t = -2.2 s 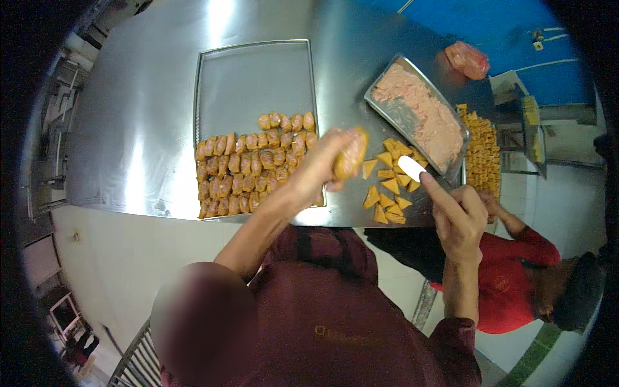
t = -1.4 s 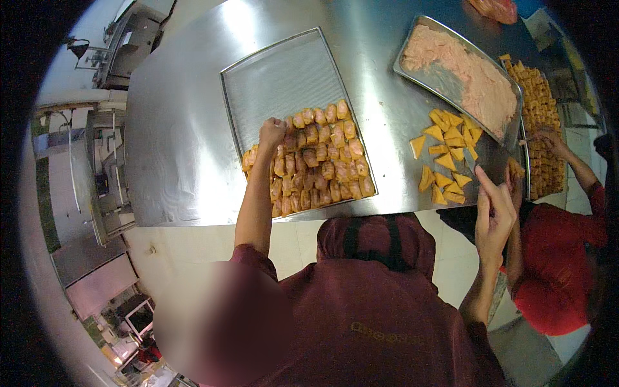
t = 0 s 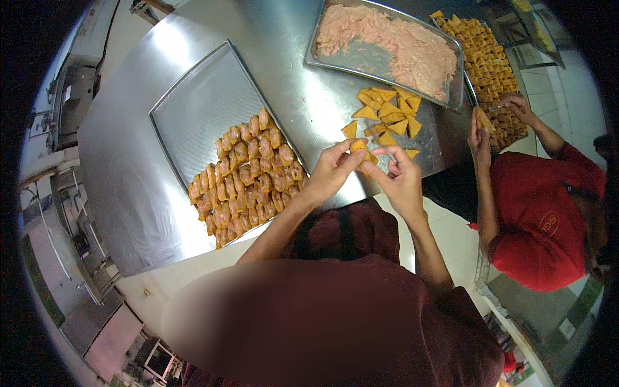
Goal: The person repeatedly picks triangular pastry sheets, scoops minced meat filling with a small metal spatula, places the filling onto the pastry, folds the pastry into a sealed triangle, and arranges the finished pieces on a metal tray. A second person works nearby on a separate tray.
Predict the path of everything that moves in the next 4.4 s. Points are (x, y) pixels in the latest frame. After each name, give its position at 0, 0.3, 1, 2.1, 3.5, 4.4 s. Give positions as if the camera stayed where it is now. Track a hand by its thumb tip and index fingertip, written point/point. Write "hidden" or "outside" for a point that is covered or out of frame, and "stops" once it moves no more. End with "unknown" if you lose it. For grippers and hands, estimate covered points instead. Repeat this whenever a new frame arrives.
small metal spatula: (381, 148) (380, 141) (385, 134) (419, 77) (387, 105) (349, 190)
yellow triangular pastry piece: (362, 153) (360, 157) (353, 142) (326, 76) (355, 101) (311, 184)
left hand: (363, 155)/(365, 144) (361, 155)/(364, 141) (351, 143)/(352, 133) (323, 75)/(321, 72) (358, 106)/(364, 95) (290, 136)/(350, 160)
right hand: (367, 165)/(375, 152) (371, 157)/(375, 149) (385, 141)/(385, 137) (427, 80)/(423, 79) (413, 121)/(399, 104) (392, 218)/(354, 197)

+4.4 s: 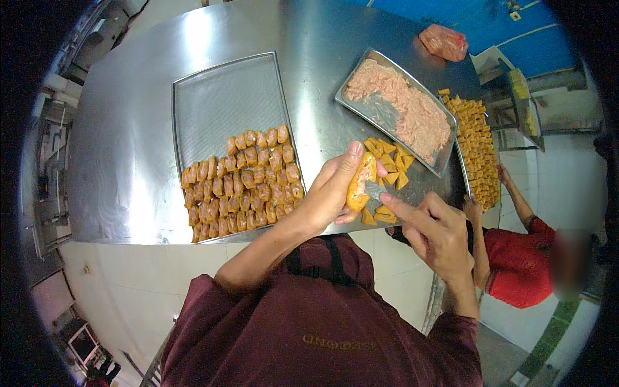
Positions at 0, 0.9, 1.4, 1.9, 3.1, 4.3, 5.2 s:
small metal spatula: (381, 195) (372, 160) (357, 158) (362, 152) (402, 169) (380, 168) (384, 174)
yellow triangular pastry piece: (361, 181) (346, 161) (319, 105) (257, 109) (223, 150) stops
yellow triangular pastry piece: (395, 197) (395, 197) (395, 197) (395, 197) (395, 197) (356, 177) (361, 188)
left hand: (351, 142)/(381, 177) (327, 107)/(362, 151) (293, 84)/(341, 113) (246, 106)/(254, 111) (221, 141)/(215, 136) (361, 170)/(362, 158) (364, 183)/(363, 179)
right hand: (406, 224)/(389, 199) (402, 196)/(382, 161) (391, 187)/(365, 153) (390, 180)/(371, 152) (405, 177)/(405, 169) (368, 181)/(371, 177) (380, 186)/(378, 189)

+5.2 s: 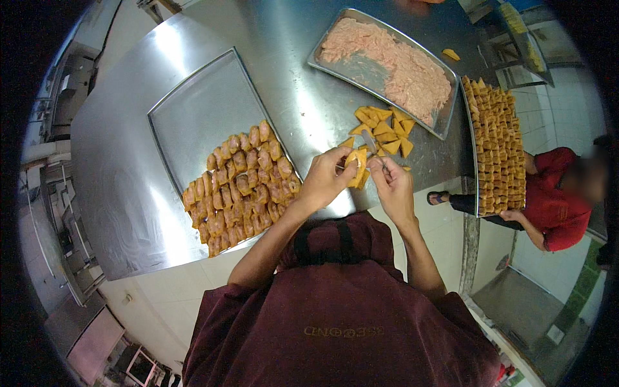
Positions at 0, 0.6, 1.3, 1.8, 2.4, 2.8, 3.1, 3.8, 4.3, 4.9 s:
small metal spatula: (374, 149) (413, 106) (396, 105) (393, 101) (376, 109) (378, 166) (362, 189) (357, 191) (350, 198) (350, 174)
yellow triangular pastry piece: (357, 163) (328, 103) (321, 74) (317, 73) (367, 94) (326, 156) (315, 196) (303, 218) (293, 220) (290, 220)
left hand: (355, 164)/(354, 158) (326, 108)/(322, 95) (318, 76)/(316, 71) (315, 77)/(311, 71) (353, 87)/(374, 93) (313, 121)/(357, 146) (299, 141)/(347, 180) (297, 156)/(345, 194) (297, 152)/(347, 202) (288, 150)/(342, 188)
right hand: (372, 164)/(371, 166) (419, 110)/(417, 107) (404, 104)/(399, 103) (400, 102)/(395, 103) (399, 134)/(384, 107) (414, 192)/(387, 171) (398, 224)/(374, 196) (395, 227)/(366, 206) (385, 233)/(360, 209) (386, 211)/(357, 188)

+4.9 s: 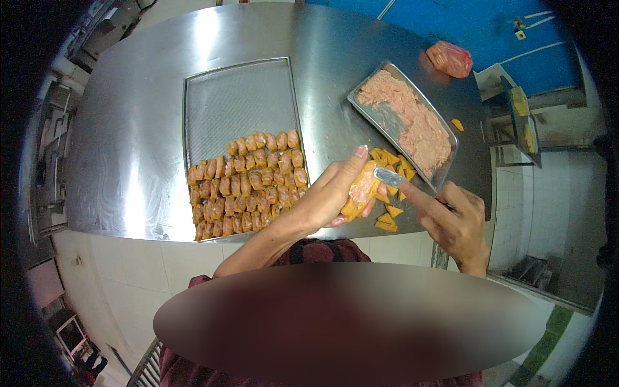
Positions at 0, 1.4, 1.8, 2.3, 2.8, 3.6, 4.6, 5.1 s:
small metal spatula: (395, 180) (369, 190) (362, 194) (380, 191) (377, 184) (384, 190) (389, 180) (388, 177)
yellow triangular pastry piece: (361, 191) (348, 153) (322, 143) (221, 147) stops
left hand: (361, 144)/(383, 192) (322, 131)/(360, 145) (300, 120)/(322, 133) (220, 142)/(215, 145) (221, 145)/(214, 141) (348, 181)/(352, 166) (375, 195)/(376, 191) (371, 189)/(373, 188)
right hand: (413, 218)/(402, 189) (389, 219)/(377, 195) (388, 221)/(372, 198) (397, 214)/(389, 196) (391, 205)/(386, 187) (380, 199)/(387, 192) (382, 191)/(381, 191) (383, 188)/(382, 189)

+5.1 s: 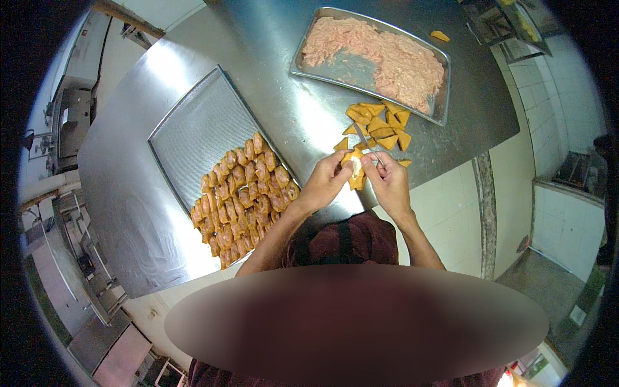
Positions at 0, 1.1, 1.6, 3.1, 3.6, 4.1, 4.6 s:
small metal spatula: (366, 143) (412, 93) (409, 101) (361, 137) (342, 191) (334, 209) (335, 207)
yellow triangular pastry piece: (354, 164) (301, 94) (299, 93) (346, 137) (322, 182) (313, 205) (303, 211)
left hand: (353, 164)/(357, 158) (305, 88)/(292, 80) (300, 87)/(302, 82) (319, 114)/(354, 112) (287, 150)/(346, 161) (291, 161)/(339, 194) (286, 169)/(330, 206)
right hand: (363, 160)/(365, 158) (418, 97)/(413, 92) (410, 103)/(405, 102) (392, 164)/(368, 139) (390, 215)/(350, 198) (382, 238)/(340, 217) (380, 239)/(346, 211)

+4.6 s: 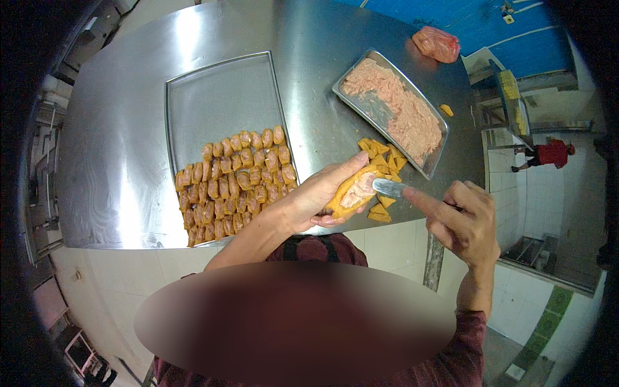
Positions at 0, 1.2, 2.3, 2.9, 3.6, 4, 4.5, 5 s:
small metal spatula: (395, 190) (376, 193) (370, 188) (397, 170) (367, 177) (352, 185) (365, 182) (371, 178)
yellow triangular pastry piece: (354, 192) (351, 162) (358, 162) (357, 179) (339, 146) (311, 139) (190, 146) (197, 154)
left hand: (359, 152)/(376, 194) (321, 130)/(366, 149) (330, 128)/(372, 149) (355, 137)/(376, 172) (304, 117)/(352, 123) (278, 115)/(313, 118) (190, 140)/(187, 143) (196, 155)/(191, 158)
right hand: (419, 222)/(407, 193) (396, 225)/(383, 195) (391, 220)/(378, 195) (418, 203)/(405, 178) (388, 211)/(377, 184) (379, 214)/(363, 190) (387, 209)/(376, 188) (389, 203)/(380, 183)

